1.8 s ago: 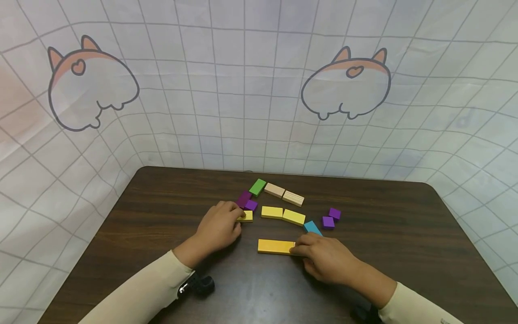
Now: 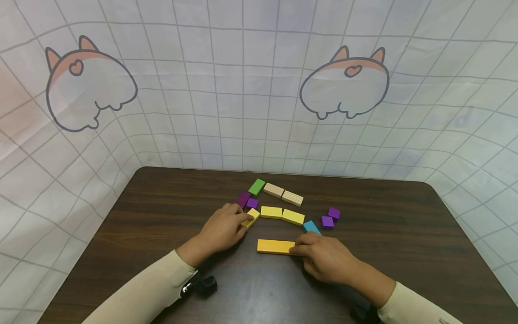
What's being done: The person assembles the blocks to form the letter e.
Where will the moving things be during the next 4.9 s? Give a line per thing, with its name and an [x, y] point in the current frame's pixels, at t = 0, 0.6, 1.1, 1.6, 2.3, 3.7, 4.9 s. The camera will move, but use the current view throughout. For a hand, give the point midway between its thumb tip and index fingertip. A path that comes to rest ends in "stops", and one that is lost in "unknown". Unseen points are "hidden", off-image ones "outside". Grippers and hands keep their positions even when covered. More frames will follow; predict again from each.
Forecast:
dark purple rectangular block: [243, 199] [243, 199] [243, 199] [243, 199] [240, 202] [236, 238] [240, 242]
left hand: [249, 221] [248, 221] [245, 207] [243, 197] [241, 200] [237, 236] [248, 230]

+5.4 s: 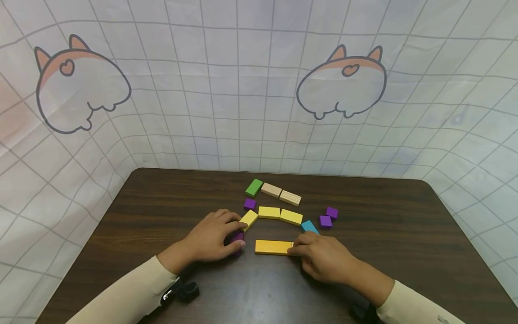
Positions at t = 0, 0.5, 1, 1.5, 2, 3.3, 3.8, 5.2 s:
small purple square block: [249, 204] [249, 204] [249, 204] [249, 204] [249, 204] [250, 204] [247, 201] [250, 241]
left hand: [246, 231] [236, 239] [238, 241] [238, 240] [239, 209] [248, 203] [244, 200] [248, 240]

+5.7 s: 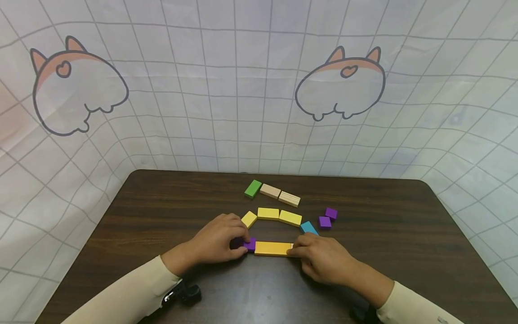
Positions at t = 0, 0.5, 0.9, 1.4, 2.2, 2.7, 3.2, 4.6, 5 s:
left hand: [247, 242] [248, 243] [247, 244] [247, 244] [245, 245] [239, 247] [240, 245] [247, 189] [249, 190]

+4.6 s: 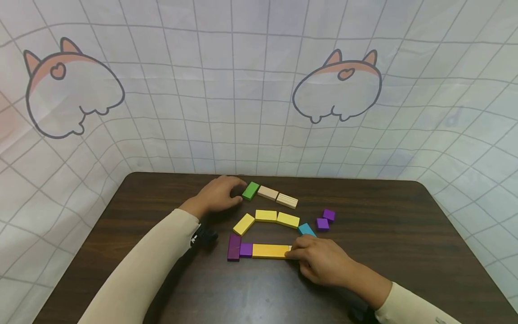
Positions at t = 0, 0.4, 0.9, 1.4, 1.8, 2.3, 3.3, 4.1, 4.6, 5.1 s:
green rectangular block: [251, 191] [251, 191] [249, 192] [242, 197] [243, 197] [242, 198] [234, 214] [235, 252] [236, 271] [237, 278]
left hand: [244, 191] [247, 192] [244, 194] [239, 197] [242, 196] [241, 197] [231, 214] [232, 253] [234, 271] [234, 277]

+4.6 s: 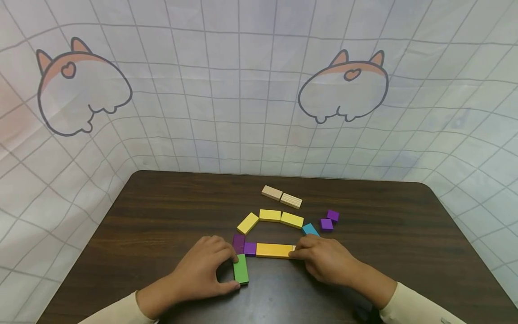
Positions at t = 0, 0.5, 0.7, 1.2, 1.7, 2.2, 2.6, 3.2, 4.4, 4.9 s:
left hand: [238, 270] [238, 276] [238, 275] [238, 273] [239, 272] [239, 272] [239, 270] [254, 250] [258, 250] [260, 256]

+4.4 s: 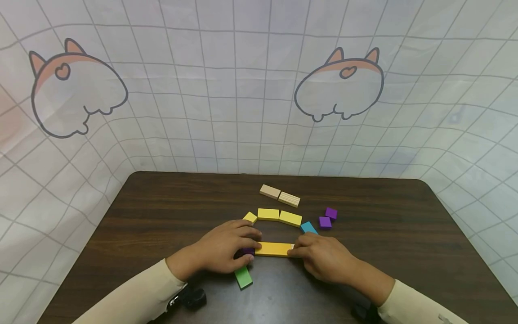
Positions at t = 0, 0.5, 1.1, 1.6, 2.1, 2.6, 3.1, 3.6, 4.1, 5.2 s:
striped natural wood block: [289, 199] [289, 199] [289, 199] [289, 199] [289, 199] [290, 199] [291, 197] [293, 218] [287, 253] [267, 288]
right hand: [293, 253] [294, 253] [293, 248] [295, 226] [293, 198] [291, 200] [294, 200] [297, 218] [292, 253] [272, 284]

